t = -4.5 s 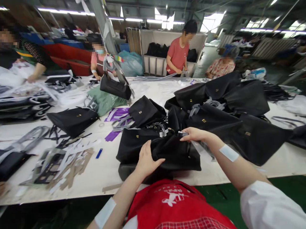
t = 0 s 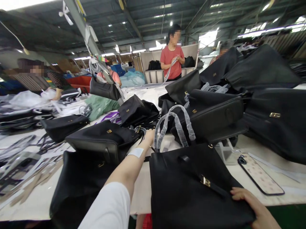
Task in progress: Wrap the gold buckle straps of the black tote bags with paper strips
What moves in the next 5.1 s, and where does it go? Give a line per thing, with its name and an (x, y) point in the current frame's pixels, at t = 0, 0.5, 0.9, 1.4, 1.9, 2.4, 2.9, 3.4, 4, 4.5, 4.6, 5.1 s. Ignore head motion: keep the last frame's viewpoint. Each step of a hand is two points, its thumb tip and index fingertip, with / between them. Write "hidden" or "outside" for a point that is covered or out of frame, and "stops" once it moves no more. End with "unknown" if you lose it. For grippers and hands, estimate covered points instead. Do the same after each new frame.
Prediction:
black tote bag with gold buckle: (196, 188) (197, 196) (198, 207) outside outside (194, 201) outside outside outside (199, 226) (200, 227) (202, 226)
white paper strip: hidden hidden (141, 124) (174, 170) (181, 217) outside outside outside outside outside outside outside
white paper strip: hidden hidden hidden (167, 185) (115, 207) (115, 207) (115, 207) hidden hidden hidden hidden hidden
left hand: (158, 135)/(156, 132) (151, 129)/(152, 130) (133, 131)/(134, 129) (158, 174)/(159, 169) (190, 195)/(191, 193) outside outside outside outside outside outside outside

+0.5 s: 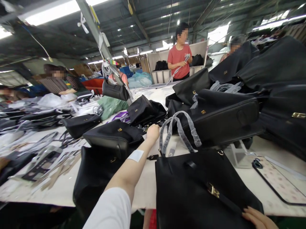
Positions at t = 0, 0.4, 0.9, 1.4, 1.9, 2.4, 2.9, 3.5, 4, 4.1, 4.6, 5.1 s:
black tote bag with gold buckle: (206, 195) (208, 205) outside outside (203, 199) (203, 225) outside (212, 228) (209, 222) (210, 223) (212, 223) (209, 224)
white paper strip: hidden (150, 123) (183, 168) (190, 213) outside outside outside outside outside outside outside outside
white paper strip: hidden hidden (176, 181) (128, 197) (128, 197) (128, 197) hidden hidden hidden hidden hidden hidden
left hand: (159, 128)/(159, 129) (143, 129)/(144, 127) (167, 170)/(167, 166) (200, 192)/(200, 191) outside outside outside outside outside outside/(189, 228) (184, 224)/(185, 226) (182, 219)/(183, 217)

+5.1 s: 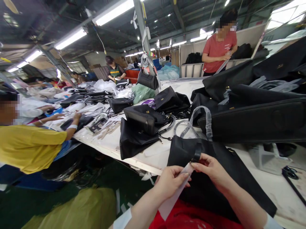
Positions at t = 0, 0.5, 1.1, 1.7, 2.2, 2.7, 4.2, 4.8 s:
black tote bag with gold buckle: (213, 175) (214, 177) (217, 180) (216, 179) (216, 183) (216, 200) (214, 191) (205, 185)
white paper strip: (175, 192) (176, 191) (178, 192) (177, 188) (176, 188) (175, 202) (185, 190) (188, 179)
left hand: (191, 174)/(191, 178) (193, 173)/(193, 179) (194, 170)/(194, 175) (193, 166)/(192, 173) (192, 163)/(191, 170) (190, 185)/(186, 197) (188, 174)/(188, 184) (191, 177)/(189, 186)
right hand: (193, 163)/(193, 164) (193, 159)/(194, 168) (191, 162)/(193, 168) (199, 155)/(195, 152) (200, 163)/(188, 157) (195, 179)/(198, 181) (191, 181)/(193, 190) (286, 155)/(283, 158)

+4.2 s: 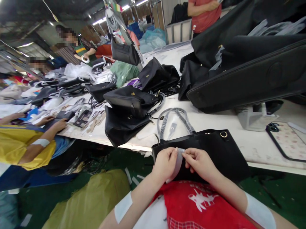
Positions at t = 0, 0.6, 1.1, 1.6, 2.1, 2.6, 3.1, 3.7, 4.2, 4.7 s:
black tote bag with gold buckle: (203, 158) (196, 154) (192, 158) (198, 161) (202, 163) (200, 159) (199, 160) (200, 158) (201, 160) (200, 161)
white paper strip: (177, 162) (179, 152) (181, 158) (184, 164) (185, 166) (184, 164) (183, 174) (186, 182) (186, 180) (186, 178)
left hand: (178, 149)/(180, 157) (181, 150)/(181, 157) (183, 155)/(184, 163) (186, 161)/(189, 168) (185, 165)/(188, 172) (185, 166)/(186, 169) (183, 164)/(186, 174) (186, 169)/(190, 180) (184, 178)/(187, 172) (188, 171)/(189, 179)
right hand: (182, 154)/(185, 161) (276, 113)/(271, 116) (283, 115)/(278, 117) unknown

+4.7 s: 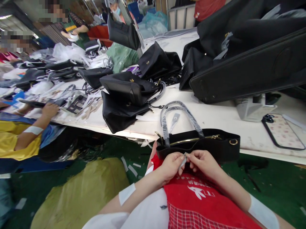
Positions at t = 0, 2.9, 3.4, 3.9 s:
black tote bag with gold buckle: (127, 88) (113, 84) (156, 103) (172, 125)
left hand: (186, 155)/(186, 163) (132, 87)/(130, 81) (135, 77)/(125, 69) (178, 152)/(170, 152)

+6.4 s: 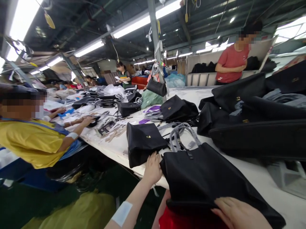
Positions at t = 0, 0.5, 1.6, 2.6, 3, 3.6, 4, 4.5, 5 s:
black tote bag with gold buckle: (213, 184) (222, 187) (211, 208) (208, 200) (205, 200) (204, 204) (205, 204) (207, 202) (207, 201)
white paper strip: hidden hidden (182, 191) (174, 198) (170, 203) (171, 198) (179, 200) (183, 201) (184, 203)
left hand: (159, 168)/(160, 155) (173, 166)/(176, 163) (189, 193)/(190, 187) (181, 194)/(175, 197) (174, 199)/(175, 205) (171, 200)/(173, 202) (179, 206)/(180, 204) (185, 207)/(185, 208) (187, 208)/(188, 209)
right hand: (219, 211)/(215, 204) (238, 223)/(233, 212) (188, 166)/(191, 164) (196, 209)/(201, 214) (202, 180)/(199, 183) (204, 171)/(200, 173) (192, 178)/(191, 185) (193, 177)/(195, 188) (190, 180)/(196, 193)

